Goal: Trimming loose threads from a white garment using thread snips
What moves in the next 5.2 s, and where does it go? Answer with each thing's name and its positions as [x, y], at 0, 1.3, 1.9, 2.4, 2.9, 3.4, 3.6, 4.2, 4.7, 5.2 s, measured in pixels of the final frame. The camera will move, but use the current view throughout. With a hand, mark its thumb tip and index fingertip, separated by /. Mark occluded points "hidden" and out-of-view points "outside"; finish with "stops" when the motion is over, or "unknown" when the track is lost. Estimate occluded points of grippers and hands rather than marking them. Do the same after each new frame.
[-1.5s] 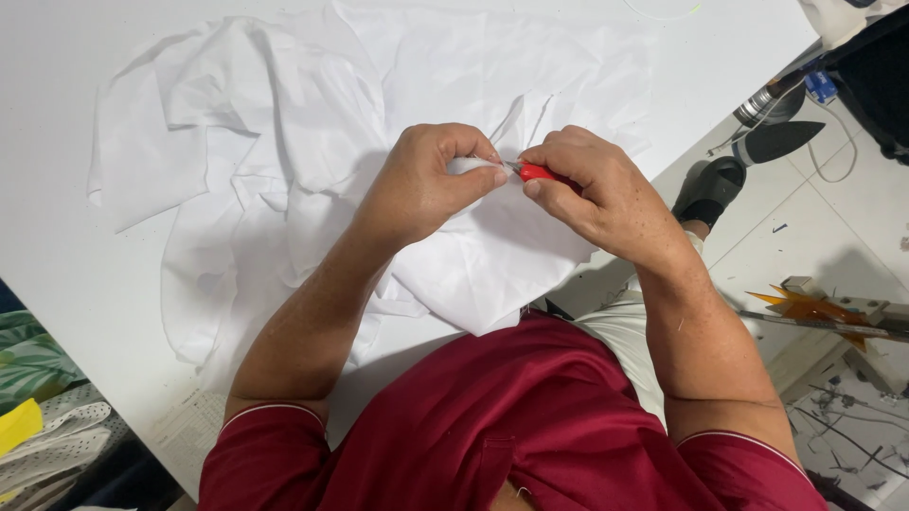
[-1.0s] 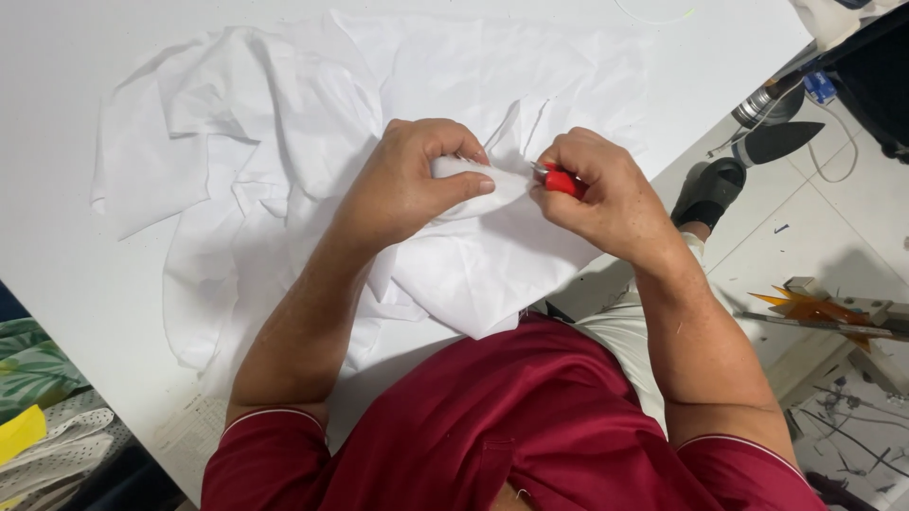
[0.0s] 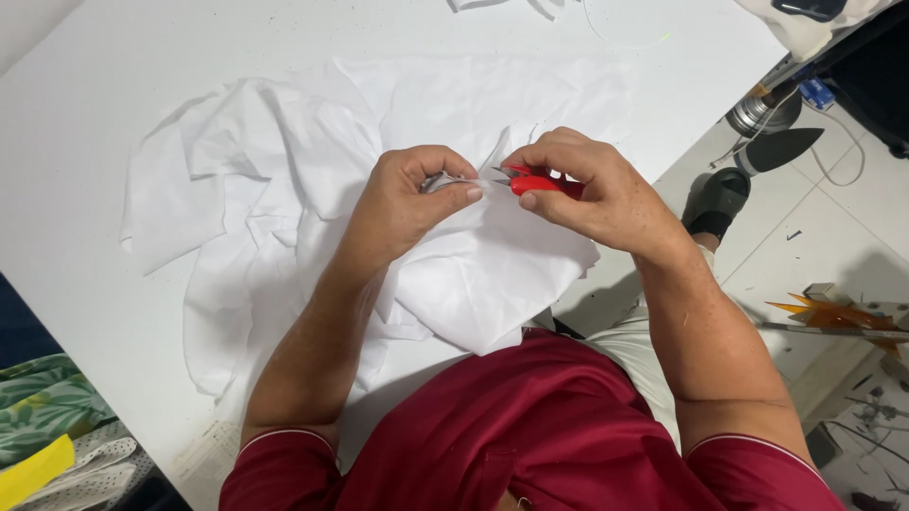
red thread snips: [537, 180] [521, 181] [518, 189] [518, 188] [516, 191] [516, 193] [514, 192] [516, 196] stops
left hand: [480, 193]/[481, 183] [476, 195]/[482, 191] [479, 200]/[481, 199] [480, 199]/[480, 201] [479, 200]/[480, 204] stops
right hand: [518, 196]/[506, 170] [505, 193]/[495, 177] [501, 206]/[492, 181] [502, 200]/[494, 182] [497, 209]/[490, 185] [497, 209]/[490, 185] [494, 208]/[486, 187] [497, 211]/[490, 192] stops

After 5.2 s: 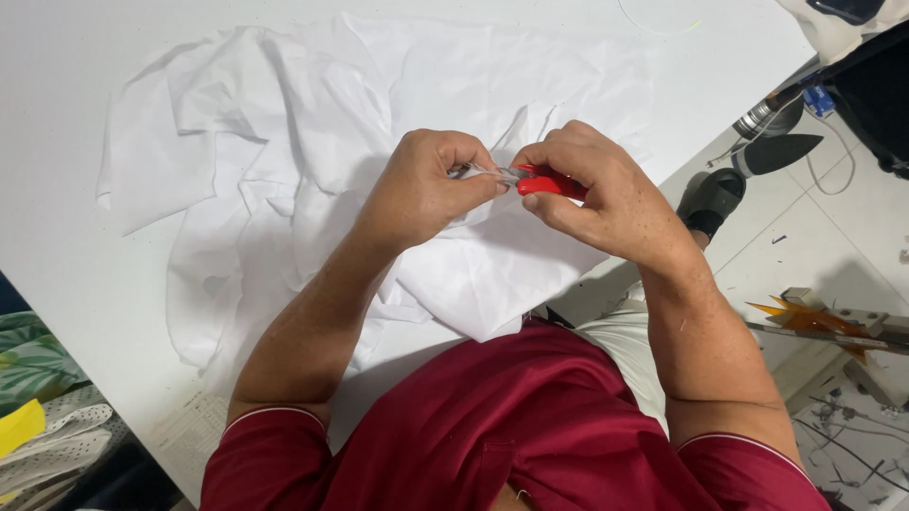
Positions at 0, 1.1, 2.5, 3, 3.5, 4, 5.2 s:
red thread snips: [543, 183] [545, 184] [565, 175] [553, 171] [548, 167] stops
left hand: [499, 185]/[495, 193] [495, 185]/[493, 194] [490, 181]/[492, 171] stops
right hand: [521, 198]/[515, 174] [523, 195]/[517, 177] [538, 189]/[532, 162] [533, 189]/[526, 162] [527, 187]/[519, 162] stops

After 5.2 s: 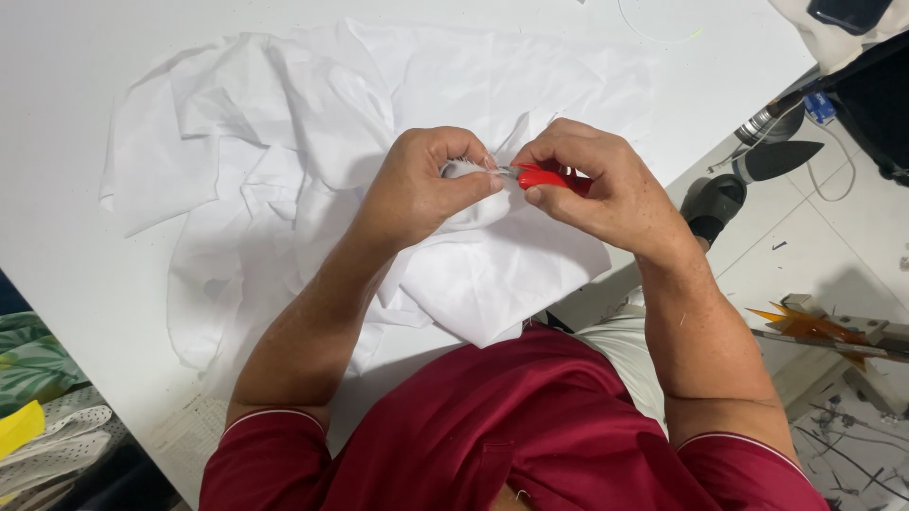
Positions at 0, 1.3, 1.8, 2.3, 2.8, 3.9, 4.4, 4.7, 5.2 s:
red thread snips: [543, 176] [536, 177] [533, 177] [538, 180] [536, 181] [550, 175] [578, 175] [602, 160] [579, 146]
left hand: [488, 184]/[490, 182] [492, 190]/[491, 188] [491, 192]/[492, 191] [495, 191]/[497, 189] [491, 190]/[495, 187] [492, 190]/[499, 181] [485, 178]/[492, 170] [482, 169]/[486, 156] [484, 152]/[490, 144]
right hand: [525, 192]/[517, 173] [516, 192]/[509, 173] [513, 188]/[507, 175] [519, 196]/[513, 176] [519, 195]/[513, 177] [530, 197]/[518, 163] [541, 187]/[548, 187] [595, 135]/[572, 124] [563, 166]/[572, 113]

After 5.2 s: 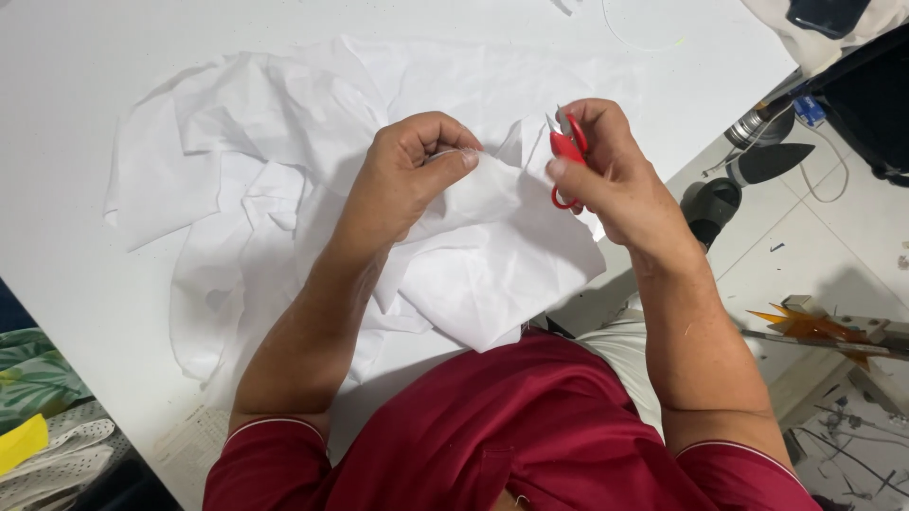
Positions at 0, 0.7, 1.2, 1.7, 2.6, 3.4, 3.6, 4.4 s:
red thread snips: [568, 150] [582, 179] [580, 156] [555, 160] [542, 151] [533, 152] [530, 154] [527, 157]
right hand: [553, 171]/[561, 120] [532, 208]/[540, 199] [545, 177]/[552, 141] [543, 175]/[528, 147] [531, 156]/[509, 139] [522, 151]/[506, 147] [520, 153]/[504, 150] [516, 158]/[505, 154]

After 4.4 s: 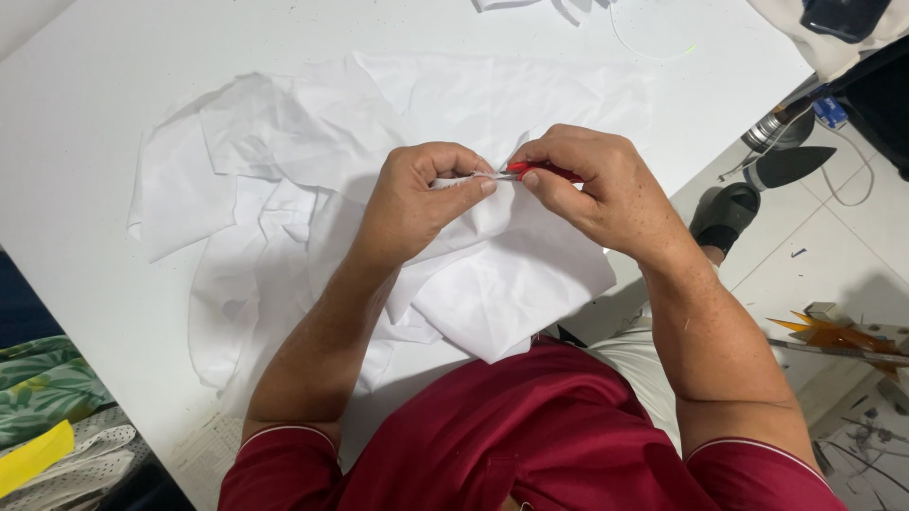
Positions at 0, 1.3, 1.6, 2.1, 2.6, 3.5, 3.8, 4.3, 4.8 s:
left hand: [490, 179]/[497, 172] [487, 175]/[493, 173] [488, 177]/[494, 174] [488, 175]/[494, 173] [489, 179]/[496, 179] [490, 182]/[497, 187] [492, 184]/[498, 189] stops

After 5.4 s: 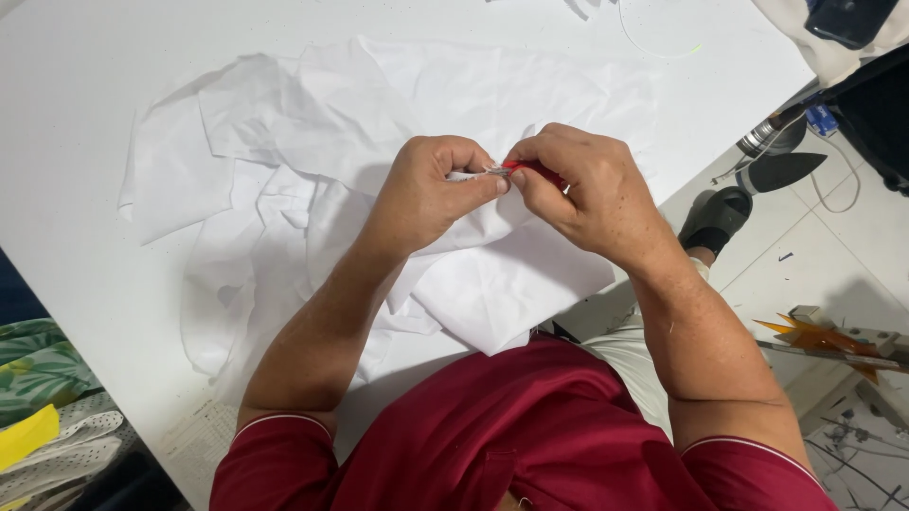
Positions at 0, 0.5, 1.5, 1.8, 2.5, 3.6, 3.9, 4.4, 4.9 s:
red thread snips: [527, 168] [568, 153] [607, 178] [605, 191] [592, 202] [586, 203] [588, 201] [584, 201] [625, 180]
left hand: [504, 178]/[502, 187] [501, 175]/[507, 175] [480, 159]/[484, 157] [480, 157]/[483, 160] [485, 160]/[488, 160] stops
right hand: [518, 165]/[511, 162] [540, 175]/[534, 141] [584, 200]/[579, 160] [589, 200]/[583, 165] [580, 208]/[576, 188] [576, 208]/[570, 195] [579, 207]/[573, 194] [574, 206]/[568, 191] [626, 180]/[607, 160]

